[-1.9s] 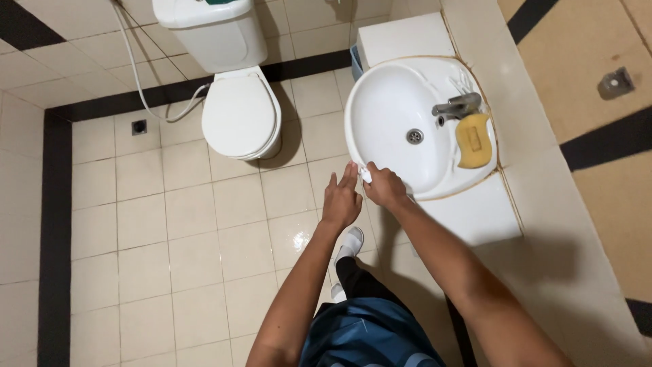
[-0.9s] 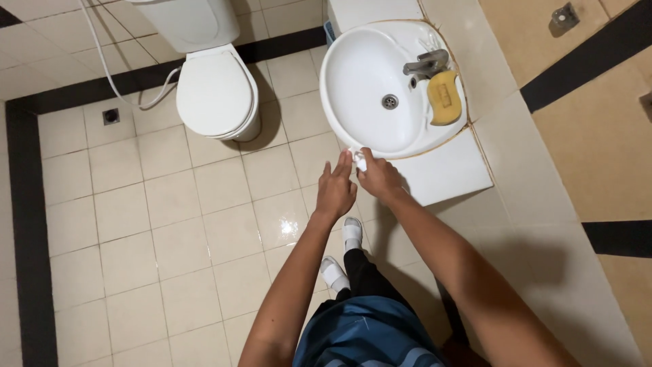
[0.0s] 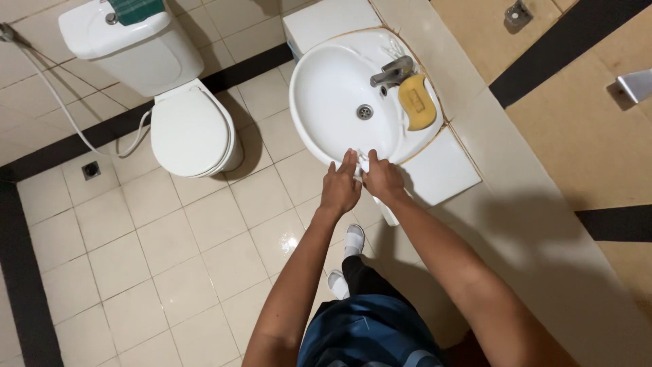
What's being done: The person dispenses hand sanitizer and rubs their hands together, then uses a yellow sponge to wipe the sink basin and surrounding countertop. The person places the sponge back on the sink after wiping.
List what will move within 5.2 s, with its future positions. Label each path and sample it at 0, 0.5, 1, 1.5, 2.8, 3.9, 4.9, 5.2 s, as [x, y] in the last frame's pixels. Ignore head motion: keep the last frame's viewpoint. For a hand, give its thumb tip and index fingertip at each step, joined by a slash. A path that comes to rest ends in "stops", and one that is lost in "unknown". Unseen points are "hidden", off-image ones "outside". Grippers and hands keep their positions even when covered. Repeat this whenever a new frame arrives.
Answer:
small clear spray bottle with white nozzle: [362, 166] [367, 152] [364, 140] [378, 117] [392, 126] [408, 172] [439, 162] [441, 158]
left hand: [356, 181]/[351, 151] [362, 167]/[356, 136] [357, 154]/[353, 125] [372, 133]/[369, 98] [385, 141]/[386, 107] [399, 190]/[402, 156] [436, 183]/[433, 148] [441, 179]/[436, 145]
right hand: [365, 175]/[373, 159] [368, 160]/[375, 139] [367, 147]/[373, 131] [380, 127]/[388, 114] [395, 133]/[398, 114] [406, 180]/[414, 161] [436, 164]/[440, 150] [440, 163]/[444, 145]

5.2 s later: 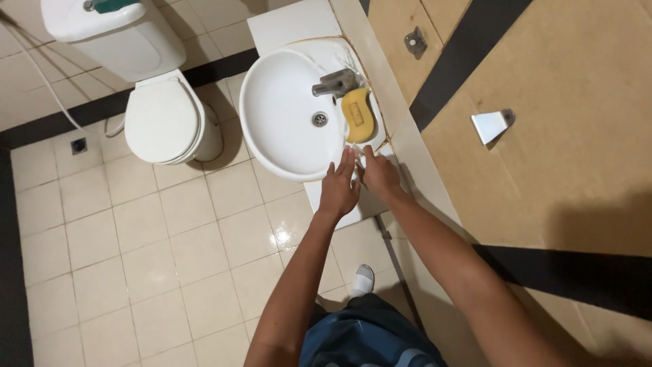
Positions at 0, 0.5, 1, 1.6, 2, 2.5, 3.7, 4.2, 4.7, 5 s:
small clear spray bottle with white nozzle: [360, 163] [363, 165] [371, 182] [384, 203] [392, 218] [374, 249] [316, 271] [316, 243] [318, 210] [304, 186]
left hand: [356, 183]/[350, 149] [363, 185]/[354, 152] [371, 199]/[363, 170] [381, 222]/[374, 191] [386, 237]/[382, 205] [366, 270]/[366, 238] [310, 298]/[303, 265] [311, 272]/[301, 239] [311, 237]/[303, 206] [298, 218]/[290, 187]
right hand: [361, 168]/[367, 152] [364, 170]/[369, 151] [375, 187]/[377, 170] [388, 207]/[389, 196] [392, 222]/[399, 214] [369, 252]/[378, 231] [314, 270]/[322, 254] [316, 247]/[320, 226] [323, 214]/[327, 202] [314, 193]/[308, 168]

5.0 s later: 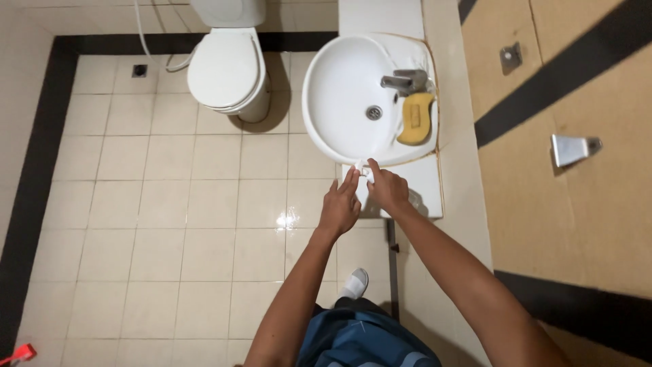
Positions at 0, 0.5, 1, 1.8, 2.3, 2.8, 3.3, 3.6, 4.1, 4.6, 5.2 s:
small clear spray bottle with white nozzle: [365, 174] [321, 127] [246, 76] [187, 2] outside outside outside outside outside outside outside
left hand: [353, 201]/[355, 170] [314, 155]/[311, 120] [237, 84]/[232, 57] [174, 6]/outside outside outside outside outside outside outside outside
right hand: [369, 185]/[371, 160] [331, 138]/[321, 103] [262, 93]/[242, 57] [208, 22]/outside outside outside outside outside outside outside outside

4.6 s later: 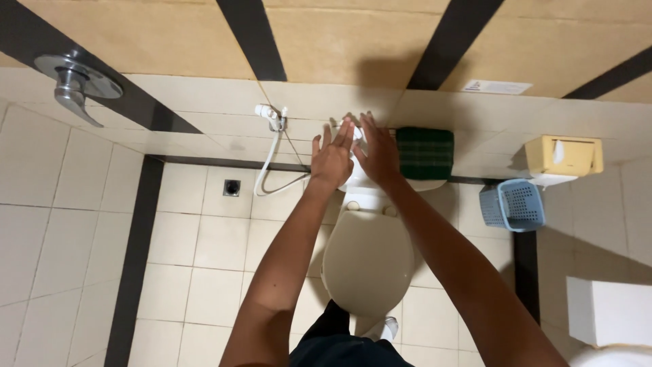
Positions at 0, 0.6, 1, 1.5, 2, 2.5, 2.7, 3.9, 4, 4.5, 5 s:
small clear spray bottle with white nozzle: [357, 134] [374, 141] [374, 141] [374, 141] [374, 141] [374, 141] [374, 141] hidden hidden hidden hidden
left hand: [347, 158]/[351, 123] [373, 176]/[370, 133] [382, 220]/[365, 176] [417, 284]/[397, 241] [465, 340]/[456, 293] outside/[526, 351] outside outside outside outside outside
right hand: [355, 147]/[362, 115] [379, 177]/[392, 144] [390, 213]/[404, 172] [424, 284]/[439, 243] [481, 339]/[509, 303] outside outside outside outside outside outside

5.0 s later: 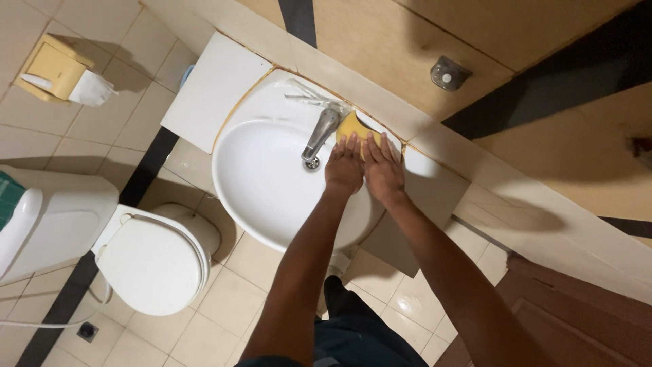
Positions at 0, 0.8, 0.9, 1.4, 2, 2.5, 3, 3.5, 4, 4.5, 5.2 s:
yellow sponge: [359, 134] [353, 161] [352, 168] [348, 222] [403, 224] [436, 203] [466, 267] [457, 343] outside outside outside
left hand: [361, 163]/[357, 139] [357, 176]/[357, 146] [353, 179]/[356, 149] [360, 204]/[362, 176] [386, 198]/[393, 172] [403, 190]/[406, 165] [413, 201]/[410, 180] [405, 236]/[397, 213] [407, 279]/[395, 265] [392, 257]/[378, 239] [401, 275]/[394, 256]
right hand: [368, 164]/[365, 142] [370, 172]/[364, 150] [371, 178]/[364, 153] [378, 208]/[376, 184] [412, 209]/[410, 187] [430, 199]/[424, 177] [440, 215]/[431, 194] [428, 231]/[412, 217] [428, 272]/[411, 268] [420, 249]/[400, 241] [425, 260]/[407, 256]

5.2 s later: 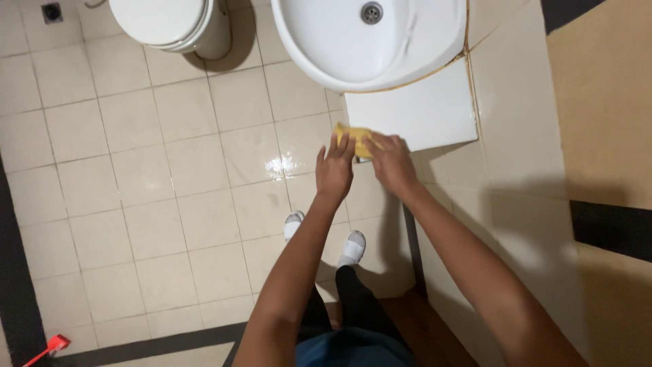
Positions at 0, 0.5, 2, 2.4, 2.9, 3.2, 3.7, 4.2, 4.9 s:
yellow sponge: [358, 141] [399, 121] [389, 113] [365, 117] [440, 102] [434, 103] [364, 119] [426, 100] [361, 121]
left hand: [343, 160]/[352, 137] [382, 138]/[397, 109] [370, 125]/[384, 106] [350, 130]/[361, 106] [426, 112]/[444, 85] [415, 119]/[436, 90] [348, 130]/[361, 105] [406, 109]/[429, 83] [344, 134]/[359, 108]
right hand: [375, 156]/[364, 138] [411, 145]/[410, 119] [388, 149]/[385, 123] [372, 153]/[366, 126] [439, 142]/[441, 109] [432, 133]/[433, 111] [371, 149]/[364, 127] [433, 128]/[426, 105] [369, 154]/[359, 129]

